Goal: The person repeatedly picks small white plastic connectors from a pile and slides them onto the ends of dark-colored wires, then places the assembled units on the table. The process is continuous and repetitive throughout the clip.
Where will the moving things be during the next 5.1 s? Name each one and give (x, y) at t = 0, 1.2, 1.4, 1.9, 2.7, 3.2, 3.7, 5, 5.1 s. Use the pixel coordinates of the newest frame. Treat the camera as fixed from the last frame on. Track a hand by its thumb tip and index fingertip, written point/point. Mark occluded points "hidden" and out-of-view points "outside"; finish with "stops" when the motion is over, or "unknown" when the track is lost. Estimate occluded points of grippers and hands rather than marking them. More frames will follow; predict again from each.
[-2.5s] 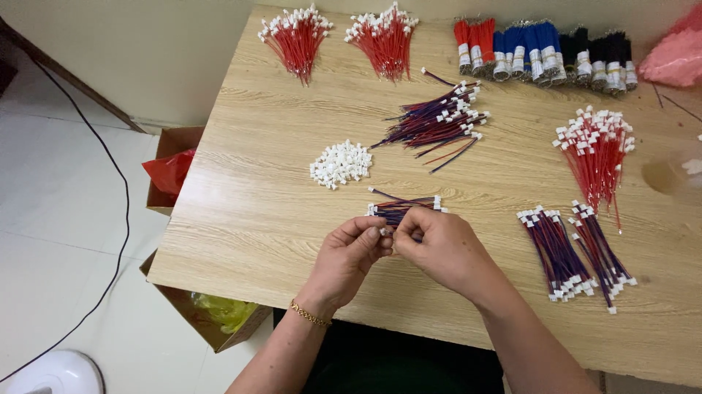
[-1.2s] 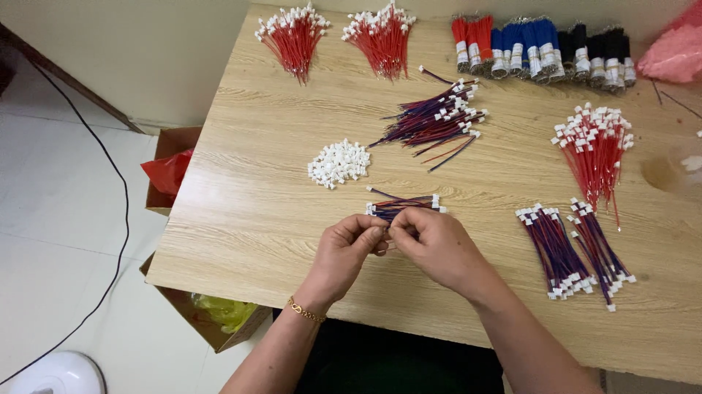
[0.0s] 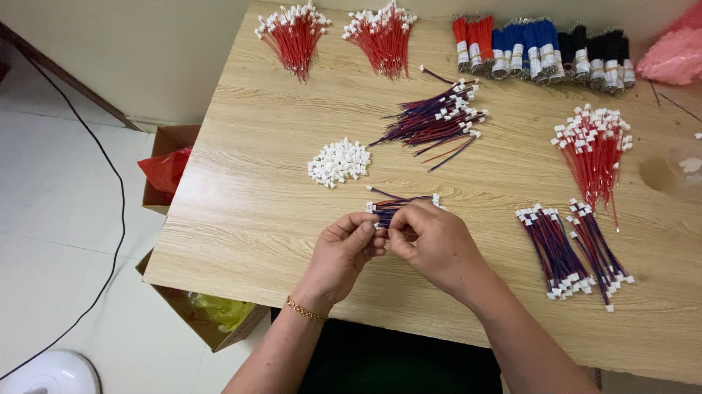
dark wire set with white plug: (386, 233) (406, 211) hidden hidden hidden hidden hidden hidden hidden
red and blue wire set with white plug: (451, 152) (451, 152) (453, 149) (477, 142) (422, 222) (389, 238) (390, 238) (385, 204) (386, 200)
left hand: (370, 224)/(377, 220) (373, 217)/(376, 211) (367, 215)/(370, 206) (396, 206)/(392, 180) (370, 229)/(371, 242) (385, 238)/(389, 236) (380, 232)/(384, 232) (331, 187)/(334, 184) (332, 183)/(333, 185)
right hand: (393, 232)/(396, 233) (477, 147)/(477, 147) (471, 135)/(479, 128) (486, 161)/(490, 163) (465, 214)/(466, 206) (396, 240)/(393, 238) (400, 236)/(400, 238) (390, 214)/(389, 214) (392, 211)/(389, 211)

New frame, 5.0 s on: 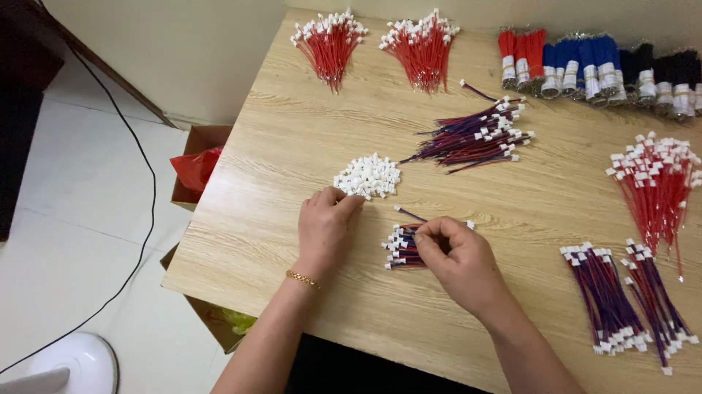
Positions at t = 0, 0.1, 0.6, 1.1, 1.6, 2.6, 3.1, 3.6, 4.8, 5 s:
red and blue wire set with white plug: (415, 232) (416, 229) (419, 233) (414, 249) (413, 252) (413, 229) (418, 229) (423, 224) hidden hidden
small white plastic connector: hidden hidden (389, 223) (401, 245) (403, 248) (405, 219) (408, 226) (414, 222) hidden hidden
dark wire set with white plug: hidden hidden hidden hidden hidden hidden hidden hidden (510, 160) (489, 191)
left hand: (356, 204)/(360, 202) (357, 200)/(359, 202) (386, 222)/(388, 215) (396, 246)/(402, 237) (399, 248)/(405, 240) (400, 219)/(406, 212) (404, 226)/(408, 220) (407, 225)/(411, 218) (445, 202)/(436, 163) (489, 212)/(487, 167)
right hand: (419, 241)/(418, 241) (420, 238)/(418, 237) (424, 240)/(425, 241) (419, 257)/(423, 259) (416, 260)/(421, 262) (421, 233)/(422, 234) (427, 232)/(432, 236) (428, 229)/(434, 233) (544, 176)/(550, 163) (518, 200)/(521, 182)

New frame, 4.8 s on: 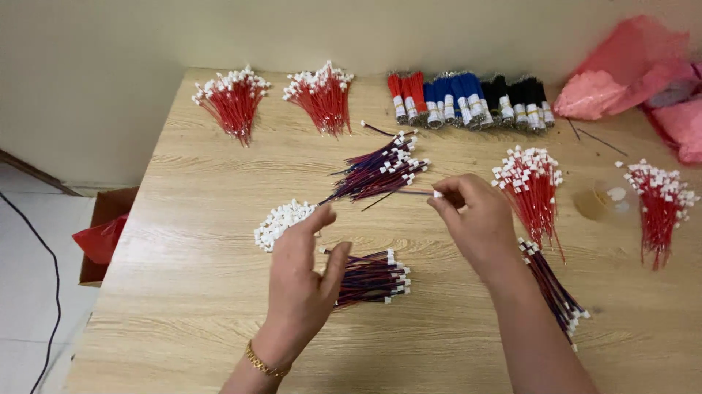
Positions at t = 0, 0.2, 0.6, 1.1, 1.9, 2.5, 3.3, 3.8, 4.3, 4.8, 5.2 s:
dark wire set with white plug: (404, 193) (379, 230) (365, 253) (334, 271) (336, 268) (331, 273) (352, 254) (345, 264) (338, 282) stops
small white plastic connector: hidden hidden hidden hidden hidden hidden hidden (316, 255) (326, 275) (328, 282) (327, 283)
left hand: (346, 246)/(330, 213) (380, 252)/(370, 212) (337, 262)/(348, 263) (323, 273)/(330, 276) (330, 266)/(333, 262) (325, 275)/(325, 267) (316, 237)/(313, 239) (320, 261)/(318, 248) (322, 279)/(326, 268) (320, 277)/(333, 274) (319, 277)/(330, 272)
right hand: (432, 203)/(435, 190) (405, 235)/(403, 219) (392, 255)/(387, 247) (342, 268)/(339, 264) (346, 273)/(345, 275) (339, 275)/(330, 272) (357, 257)/(355, 257) (348, 267)/(351, 268) (346, 289)/(351, 287) (343, 292)/(348, 292) (341, 294)/(346, 294)

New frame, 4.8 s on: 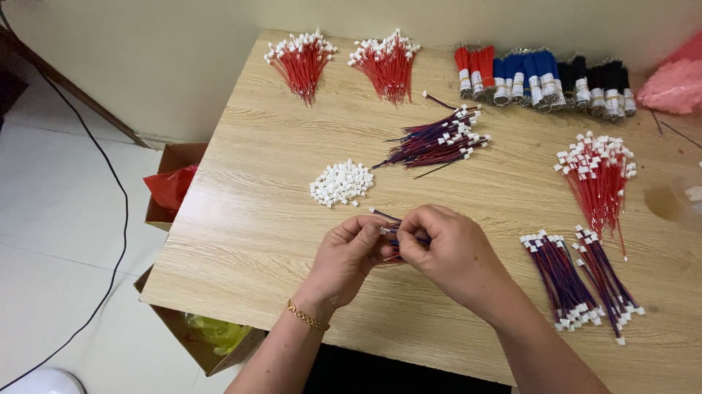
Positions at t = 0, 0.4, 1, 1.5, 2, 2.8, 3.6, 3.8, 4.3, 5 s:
dark wire set with white plug: (393, 231) (392, 231) (394, 232) (394, 229) (393, 219) (388, 223) (394, 219) (397, 217) hidden hidden
small white plastic connector: (383, 230) (382, 231) (384, 232) (385, 229) (388, 219) (383, 220) (387, 216) hidden hidden hidden
left hand: (377, 223)/(388, 224) (376, 223)/(385, 222) (378, 222)/(387, 225) (380, 220)/(387, 223) (381, 214)/(387, 216) (374, 211)/(383, 215) (383, 213)/(383, 204) (391, 213)/(391, 205) (383, 216)/(383, 215) (444, 179)/(440, 147)
right hand: (401, 235)/(405, 237) (398, 237)/(403, 238) (403, 235)/(407, 238) (400, 232)/(408, 233) (396, 228)/(400, 232) (391, 239)/(386, 239) (402, 227)/(403, 231) (401, 223)/(405, 226) (474, 151)/(477, 152) (455, 147)/(468, 149)

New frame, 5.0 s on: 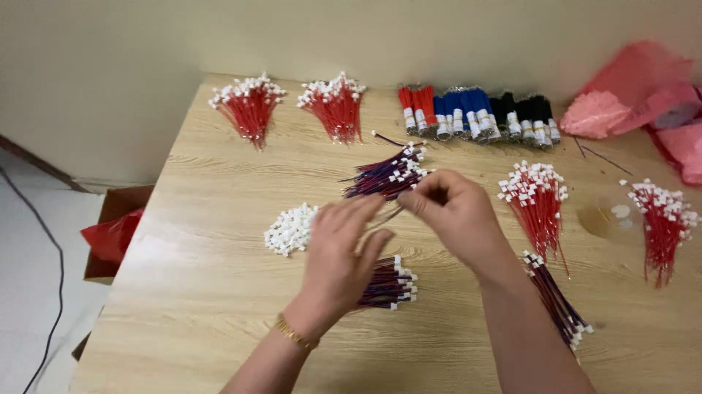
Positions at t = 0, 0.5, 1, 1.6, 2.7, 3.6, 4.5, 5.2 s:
red and black wire set with white plug: (384, 216) (376, 243) (341, 259) (347, 260) (346, 249) (356, 236) (344, 263) (339, 266)
left hand: (392, 231)/(385, 198) (338, 259)/(345, 261) (340, 263)/(343, 264) (340, 262)/(342, 256) (316, 245)/(321, 241) (324, 225)/(320, 228) (335, 262)/(338, 250) (331, 260)/(337, 256)
right hand: (400, 197)/(413, 197) (410, 212)/(420, 226) (347, 264)/(343, 258) (361, 266)/(358, 266) (351, 254)/(349, 254) (362, 238)/(358, 239) (351, 266)/(352, 265) (345, 274)/(343, 274)

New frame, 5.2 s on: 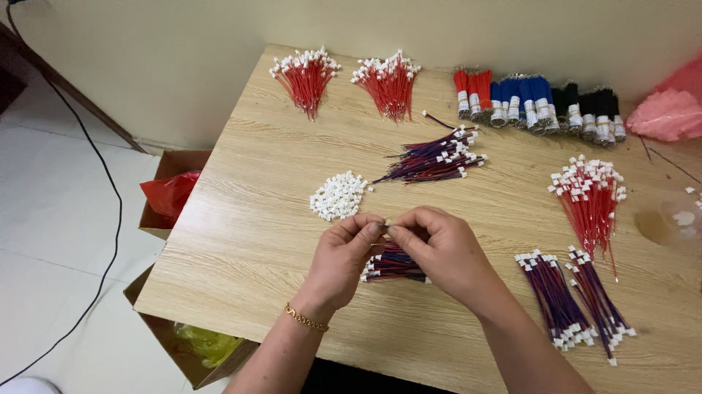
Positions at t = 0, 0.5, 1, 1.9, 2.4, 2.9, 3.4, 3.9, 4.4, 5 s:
left hand: (378, 223)/(383, 220) (376, 228)/(381, 217) (376, 230)/(382, 221) (381, 228)/(386, 221) (389, 232)/(394, 225) (381, 225)/(386, 219) (383, 223)/(388, 216) (387, 224)/(392, 218) (380, 240)/(384, 229) (380, 227)/(384, 214)
right hand: (394, 233)/(391, 233) (401, 226)/(403, 230) (402, 235)/(403, 241) (403, 231)/(405, 235) (405, 236)/(405, 239) (405, 231)/(397, 223) (400, 228)/(404, 231) (403, 226)/(405, 229) (454, 195)/(453, 189) (438, 155)/(436, 153)

